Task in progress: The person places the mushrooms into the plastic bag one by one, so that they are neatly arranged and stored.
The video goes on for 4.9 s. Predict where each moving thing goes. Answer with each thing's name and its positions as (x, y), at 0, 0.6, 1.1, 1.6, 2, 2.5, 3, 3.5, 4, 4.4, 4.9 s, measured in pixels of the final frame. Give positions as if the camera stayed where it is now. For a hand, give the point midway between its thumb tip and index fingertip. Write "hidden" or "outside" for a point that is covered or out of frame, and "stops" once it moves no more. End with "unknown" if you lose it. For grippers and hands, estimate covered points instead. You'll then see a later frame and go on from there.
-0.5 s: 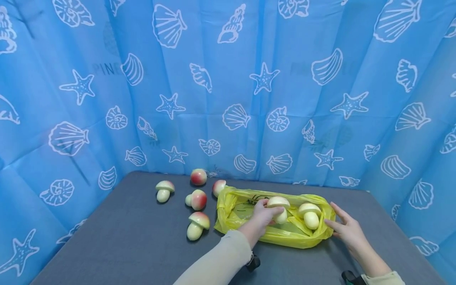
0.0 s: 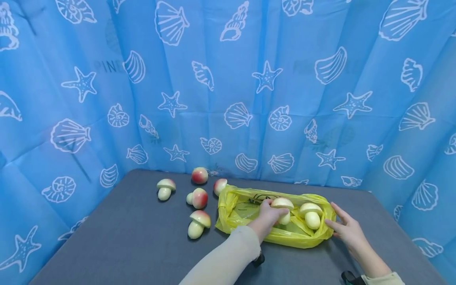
left hand: (287, 205) (289, 207) (289, 214) (291, 211) (291, 211) (292, 212) (292, 213) (289, 210) (293, 208) (293, 207) (289, 206)

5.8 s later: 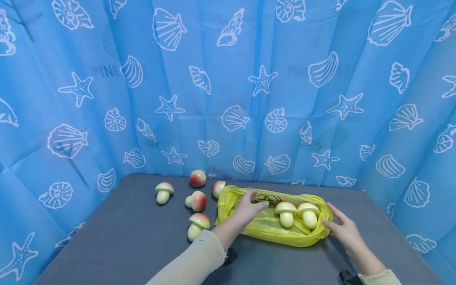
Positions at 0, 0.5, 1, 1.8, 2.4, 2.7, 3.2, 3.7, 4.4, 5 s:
left hand: (268, 197) (248, 197) (229, 198) (214, 199) (206, 206) (201, 210) (198, 217) (201, 221) (203, 222) (205, 224)

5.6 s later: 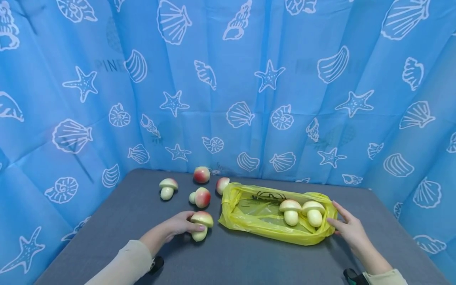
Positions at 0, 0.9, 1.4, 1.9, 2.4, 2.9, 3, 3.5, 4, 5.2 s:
red and cream toy mushroom: (201, 225) (209, 219) (213, 215) (220, 211) (224, 207) (230, 206) (231, 206) (236, 204) (243, 204) (254, 199)
left hand: (206, 223) (214, 216) (219, 213) (225, 208) (230, 206) (236, 204) (237, 204) (241, 201) (246, 201) (259, 197)

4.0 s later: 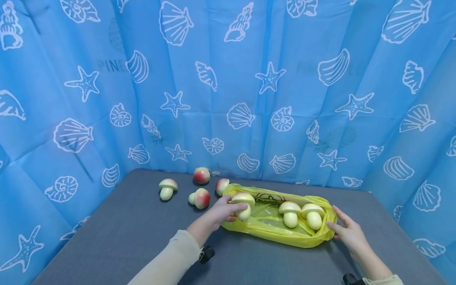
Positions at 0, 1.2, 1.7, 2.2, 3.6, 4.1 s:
red and cream toy mushroom: (243, 205) (253, 200) (261, 204) (266, 207) stops
left hand: (246, 202) (259, 198) (267, 204) stops

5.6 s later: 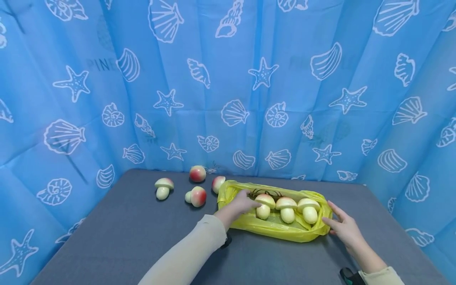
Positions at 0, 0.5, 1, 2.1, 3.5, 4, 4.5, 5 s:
left hand: (260, 197) (246, 194) (226, 193) (198, 191) (202, 193) (202, 194) (199, 195) (197, 197)

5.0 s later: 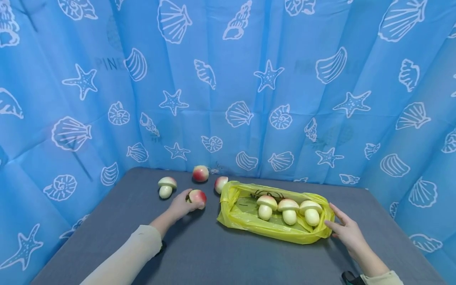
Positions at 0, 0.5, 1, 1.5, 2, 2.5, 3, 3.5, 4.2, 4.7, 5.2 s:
red and cream toy mushroom: (196, 199) (198, 200) (202, 199) (208, 196) (215, 193) (227, 192) (237, 191) (244, 196) (248, 198) stops
left hand: (200, 196) (202, 196) (206, 195) (210, 191) (218, 187) (230, 185) (239, 186) (246, 188) stops

